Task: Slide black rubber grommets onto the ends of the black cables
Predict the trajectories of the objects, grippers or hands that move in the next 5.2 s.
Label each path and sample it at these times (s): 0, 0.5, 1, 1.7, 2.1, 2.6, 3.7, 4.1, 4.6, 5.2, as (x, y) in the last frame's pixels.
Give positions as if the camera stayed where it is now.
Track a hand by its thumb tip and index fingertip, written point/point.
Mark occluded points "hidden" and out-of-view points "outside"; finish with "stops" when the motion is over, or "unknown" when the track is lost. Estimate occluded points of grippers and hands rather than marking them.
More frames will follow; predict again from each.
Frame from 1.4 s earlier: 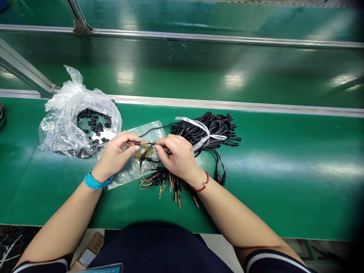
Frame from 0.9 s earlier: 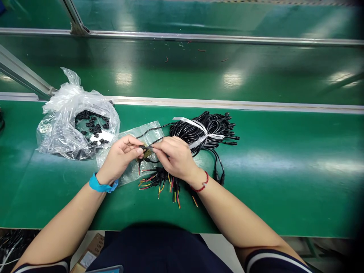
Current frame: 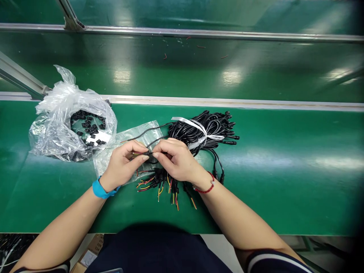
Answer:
black rubber grommet: (150, 153) (147, 150) (149, 151) (149, 154) (154, 172) hidden hidden hidden hidden hidden
black rubber grommet: hidden hidden hidden hidden hidden hidden hidden (118, 135) (130, 139) (131, 139)
left hand: (150, 156)/(147, 154) (146, 153)/(143, 148) (149, 154)/(149, 152) (148, 156)/(148, 155) (154, 173)/(155, 173) (92, 133)/(97, 132) (98, 134)/(103, 133) (117, 136)/(120, 132) (130, 141)/(131, 134) (131, 139)/(131, 137)
right hand: (155, 153)/(156, 160) (153, 150)/(150, 151) (153, 151)/(153, 156) (153, 154)/(152, 158) (153, 139)/(147, 137) (144, 141)/(140, 139) (146, 143)/(149, 145) (144, 140)/(145, 144) (154, 142)/(153, 147) (154, 144)/(153, 149)

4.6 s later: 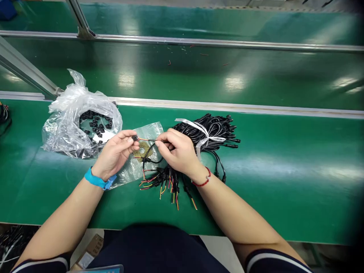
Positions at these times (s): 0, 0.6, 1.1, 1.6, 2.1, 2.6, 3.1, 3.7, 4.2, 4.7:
black rubber grommet: (135, 138) (136, 138) (136, 138) (137, 139) (145, 145) (152, 149) (153, 149) stops
left hand: (135, 139)/(136, 133) (136, 137)/(136, 136) (135, 139)/(135, 135) (138, 140)/(135, 136) (146, 146)/(143, 144) (149, 153)/(150, 151) (152, 151)/(152, 149) (151, 150)/(149, 147) (152, 148)/(149, 144) (153, 149)/(152, 148)
right hand: (158, 141)/(157, 146) (157, 143)/(156, 148) (157, 142)/(156, 147) (156, 144)/(155, 147) (155, 145)/(155, 147) (159, 149)/(159, 155) (156, 147)/(156, 153) (158, 146)/(155, 152) (157, 146)/(154, 147) (156, 146)/(155, 150)

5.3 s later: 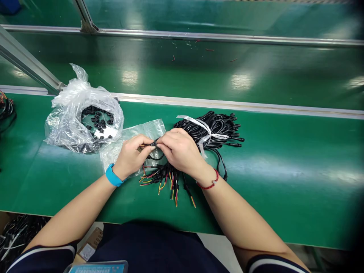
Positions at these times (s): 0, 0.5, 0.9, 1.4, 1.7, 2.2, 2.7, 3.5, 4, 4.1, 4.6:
tied bundle of black cables: (204, 133) (204, 133) (190, 139) hidden outside outside outside (30, 214) (44, 204) (44, 205) (50, 205)
black rubber grommet: (155, 143) (147, 154) (147, 154) hidden hidden hidden hidden hidden hidden hidden hidden
left hand: (153, 147)/(153, 145) (135, 143)/(133, 124) (89, 152)/(89, 135) (139, 225)/(140, 189) outside outside outside (34, 215)/(36, 215) (53, 203)/(43, 196) (53, 207)/(44, 198) (57, 202)/(54, 200)
right hand: (159, 143)/(158, 147) (194, 139)/(175, 125) (200, 143)/(185, 123) unknown

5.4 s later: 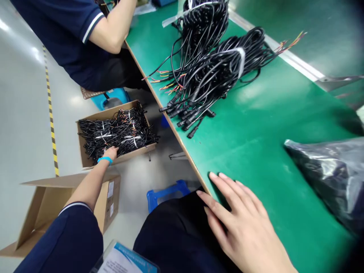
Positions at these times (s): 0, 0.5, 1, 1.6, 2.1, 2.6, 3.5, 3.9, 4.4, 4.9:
tied bundle of black cables: (131, 141) (132, 139) (136, 134) (165, 152) hidden hidden hidden hidden hidden hidden
tied bundle of black cables: (225, 68) (225, 68) (225, 68) (225, 68) (219, 94) hidden hidden hidden hidden hidden
left hand: (120, 152)/(119, 148) (150, 149)/(150, 145) (155, 144)/(153, 140) (207, 34)/(193, 23) (246, 91)/(225, 46) unknown
right hand: (208, 207)/(198, 194) (209, 207)/(198, 193) (207, 209)/(198, 194) (217, 223)/(205, 204) (255, 267)/(239, 226) unknown

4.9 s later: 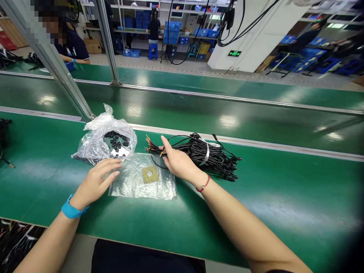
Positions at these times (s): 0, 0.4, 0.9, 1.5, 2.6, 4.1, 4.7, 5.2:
black rubber grommet: hidden hidden hidden hidden (119, 146) (149, 161) (153, 166) (155, 167)
left hand: (116, 173)/(121, 168) (113, 146)/(115, 145) (116, 148)/(117, 145) (174, 141)/(172, 142) (118, 150)/(117, 149) (151, 163)/(152, 159) (155, 166)/(156, 163) (156, 167)/(158, 165)
right hand: (165, 158)/(161, 138) (165, 163)/(160, 153) (168, 170)/(164, 167) (165, 172)/(163, 170) (163, 178)/(156, 174) (167, 172)/(165, 173) (171, 170)/(168, 171) (174, 170)/(170, 170)

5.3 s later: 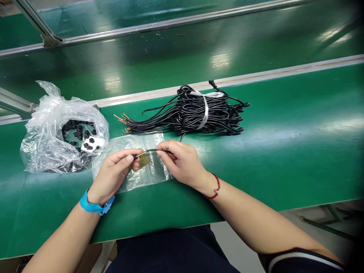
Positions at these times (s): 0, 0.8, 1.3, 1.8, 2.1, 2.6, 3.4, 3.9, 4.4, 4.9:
black rubber grommet: (135, 157) (137, 160) (140, 159) (142, 163) (144, 164) (146, 166) (149, 164) (145, 158) (145, 162) (151, 166)
left hand: (135, 156)/(140, 152) (138, 164)/(138, 160) (141, 159)/(142, 157) (143, 166)/(141, 163) (144, 168)/(142, 164) (146, 169)/(145, 167) (148, 170)/(146, 167) (148, 161)/(144, 158) (147, 165)/(145, 163) (151, 170)/(150, 168)
right hand: (160, 151)/(156, 153) (154, 160)/(151, 162) (154, 160)/(150, 161) (155, 162)/(153, 165) (155, 165)/(154, 169) (156, 165)/(155, 169) (155, 163)/(155, 167) (152, 160)/(150, 160) (154, 162)/(155, 166) (156, 166)/(156, 171)

